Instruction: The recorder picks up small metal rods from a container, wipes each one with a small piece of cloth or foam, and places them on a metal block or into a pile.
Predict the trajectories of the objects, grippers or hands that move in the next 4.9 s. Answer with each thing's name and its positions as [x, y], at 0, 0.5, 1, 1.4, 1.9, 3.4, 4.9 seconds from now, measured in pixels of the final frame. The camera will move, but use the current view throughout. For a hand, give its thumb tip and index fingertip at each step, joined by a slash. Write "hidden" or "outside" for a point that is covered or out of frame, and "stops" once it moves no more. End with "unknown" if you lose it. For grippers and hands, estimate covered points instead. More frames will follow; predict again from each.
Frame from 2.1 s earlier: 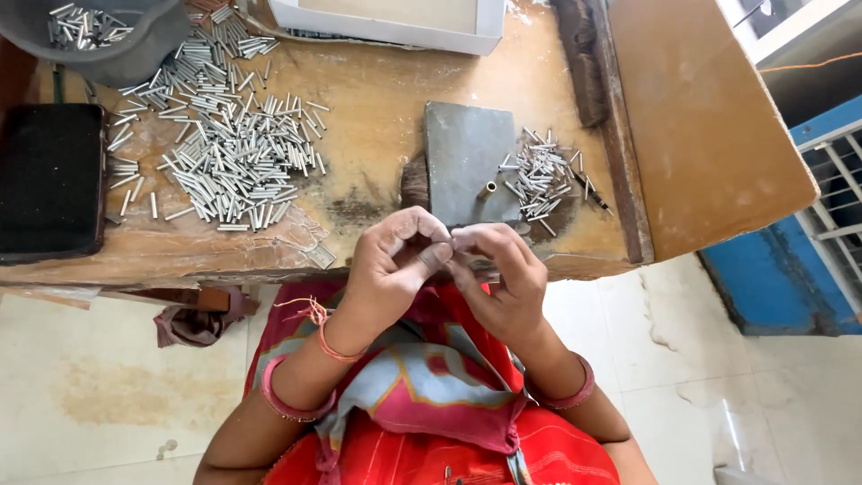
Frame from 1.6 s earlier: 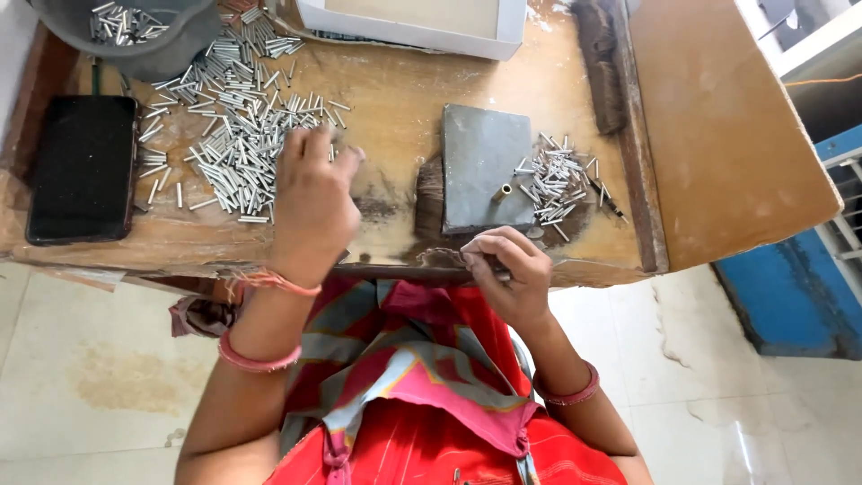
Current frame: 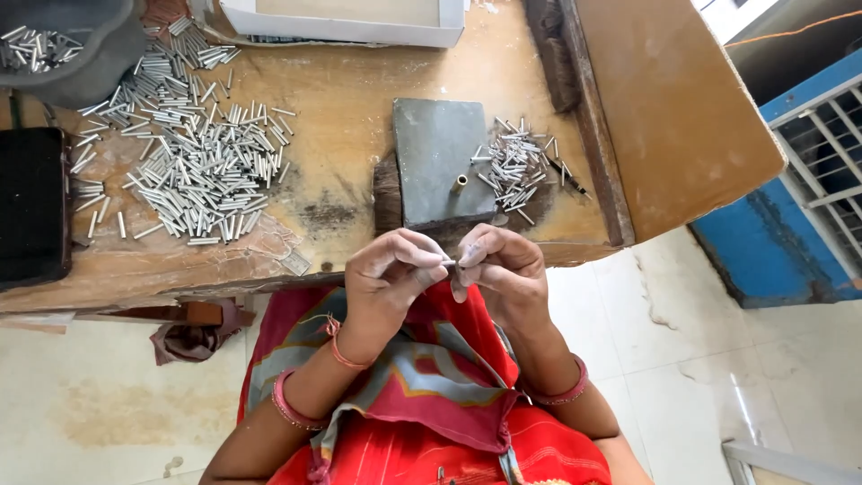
small silver metal tube: [447, 263] [454, 264] [457, 271] [459, 273] [464, 278] hidden hidden
left hand: [441, 270]/[435, 265] [446, 272]/[434, 271] [450, 275]/[440, 272] [454, 275]/[443, 280] [456, 280]/[446, 280] [398, 161]/[396, 155] [406, 248]/[406, 247]
right hand: [474, 271]/[470, 262] [468, 273]/[465, 264] [476, 276]/[468, 259] [470, 278]/[471, 265] [470, 281]/[478, 273] [436, 221]/[434, 214] [424, 272]/[422, 260]

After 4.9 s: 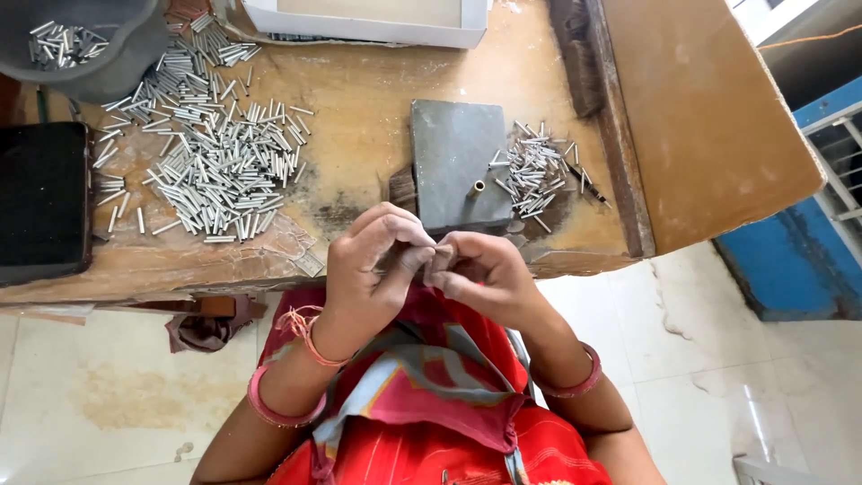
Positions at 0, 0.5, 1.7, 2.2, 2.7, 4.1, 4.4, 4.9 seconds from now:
small silver metal tube: hidden hidden hidden [450, 260] [464, 273] [472, 276] [478, 277] [478, 287]
left hand: [427, 249]/[427, 247] [401, 227]/[398, 224] [450, 258]/[457, 247] [445, 276]/[458, 271] [459, 279]/[447, 275] [464, 279]/[455, 274] [470, 280]/[460, 280] [472, 288]/[463, 286]
right hand: [444, 273]/[442, 261] [452, 257]/[453, 247] [476, 249]/[467, 253] [480, 277]/[473, 267] [487, 277]/[483, 272] [486, 280]/[491, 271] [488, 281]/[496, 272] [488, 291]/[495, 286]

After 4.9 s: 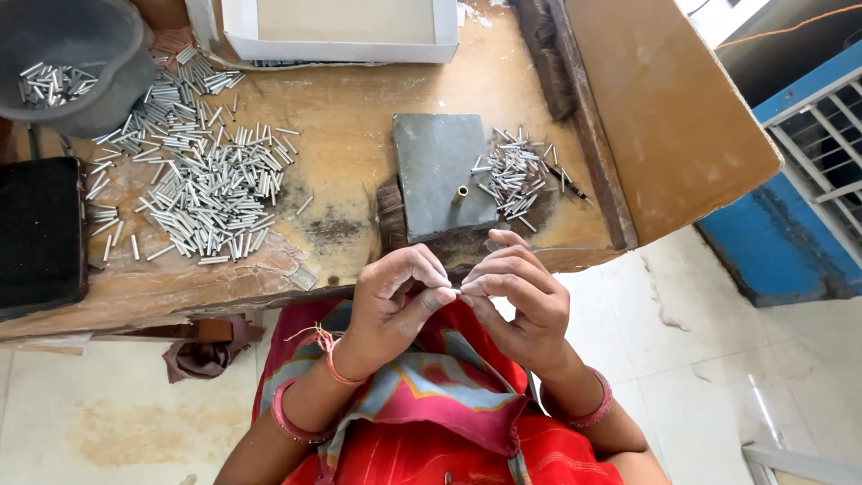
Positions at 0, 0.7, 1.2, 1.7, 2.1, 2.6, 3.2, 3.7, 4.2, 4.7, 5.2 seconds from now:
left hand: [450, 293]/[440, 291] [456, 303]/[445, 306] [410, 206]/[403, 179] [385, 169]/[392, 164] [373, 193]/[374, 185] [381, 233]/[379, 221] [381, 243]/[383, 231] [373, 239]/[368, 184] [419, 269]/[420, 265] [414, 275]/[417, 271] [327, 272]/[344, 250]
right hand: [465, 295]/[470, 289] [466, 314]/[470, 304] [494, 210]/[497, 203] [436, 233]/[432, 227] [393, 233]/[390, 216] [396, 228]/[394, 218] [422, 287]/[420, 275] [431, 269]/[435, 263] [446, 297]/[443, 292] [451, 289]/[449, 281] [460, 260]/[456, 253]

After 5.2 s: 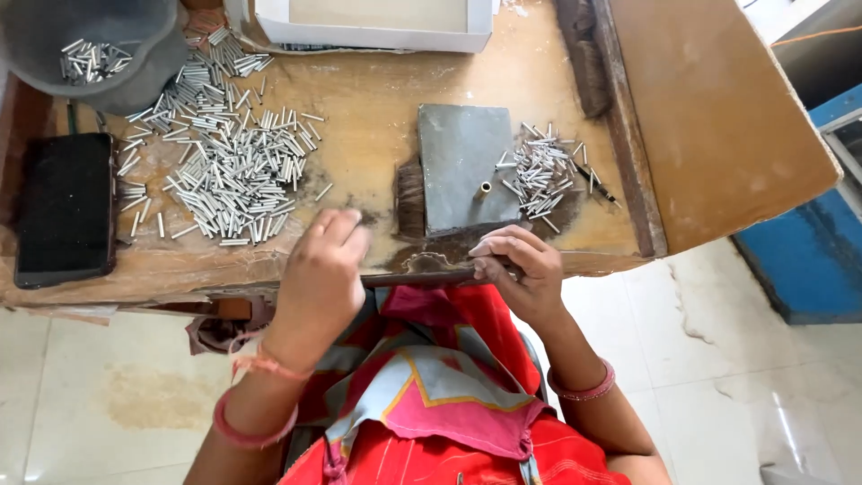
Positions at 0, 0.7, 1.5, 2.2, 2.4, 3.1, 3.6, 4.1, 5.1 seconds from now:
small silver metal tube: hidden hidden [467, 247] [474, 261] [475, 265] [473, 270] [476, 273] [471, 276] [444, 269]
left hand: [349, 260]/[367, 239] [405, 232]/[410, 221] [453, 252]/[461, 244] [458, 278]/[472, 269] [466, 274]/[464, 268] [469, 276]/[458, 274] [468, 278]/[459, 274] [469, 278]/[458, 276] [433, 264]/[427, 272]
right hand: [483, 256]/[479, 249] [481, 258]/[478, 250] [484, 248]/[476, 248] [491, 279]/[482, 269] [501, 277]/[501, 272] [487, 278]/[490, 269] [494, 278]/[488, 260] [480, 278]/[485, 265] [458, 274]/[464, 266]

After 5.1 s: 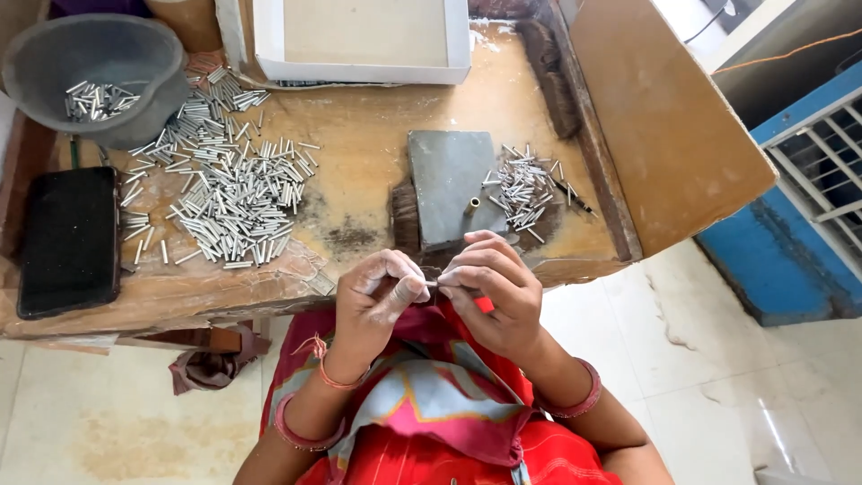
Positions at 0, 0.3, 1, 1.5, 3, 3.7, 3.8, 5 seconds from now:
small silver metal tube: [431, 283] [437, 287] [450, 307] hidden hidden hidden hidden hidden
left hand: [421, 280]/[415, 288] [429, 286]/[420, 290] [447, 305]/[436, 309] [435, 272]/[425, 282] [388, 249]/[391, 226] [423, 275]/[427, 256] [423, 274]/[425, 269] [288, 226]/[292, 215]
right hand: [445, 287]/[449, 278] [449, 290]/[453, 282] [461, 309]/[463, 305] [452, 286]/[451, 269] [407, 242]/[405, 232] [440, 271]/[438, 268] [442, 275]/[437, 272] [436, 266]/[440, 259]

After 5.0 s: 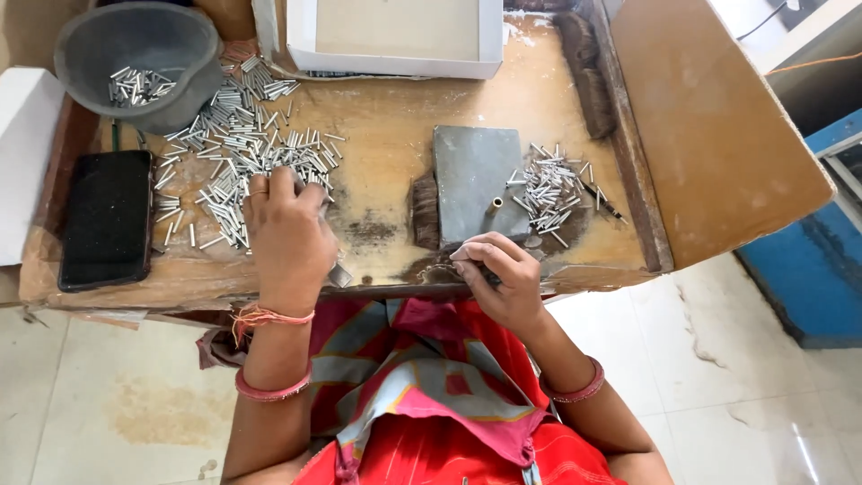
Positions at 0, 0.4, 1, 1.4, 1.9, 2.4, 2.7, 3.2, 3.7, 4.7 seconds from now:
small silver metal tube: hidden [465, 250] [468, 262] [470, 270] [474, 281] [474, 277] [479, 278] [483, 284] [491, 284] hidden
left hand: [318, 211]/[322, 200] [458, 255]/[461, 245] [459, 277]/[465, 269] [464, 278]/[456, 274] [467, 286]/[455, 281] [467, 283]/[456, 278] [469, 283]/[461, 276] [476, 281]/[470, 282] [480, 287]/[473, 286] [473, 245]/[432, 170]
right hand: [461, 259]/[466, 252] [483, 255]/[476, 255] [482, 285]/[468, 269] [498, 282]/[493, 277] [497, 285]/[493, 280] [489, 281]/[490, 273] [497, 290]/[493, 263] [501, 287]/[497, 277] [503, 286]/[508, 277] [543, 210]/[549, 201]

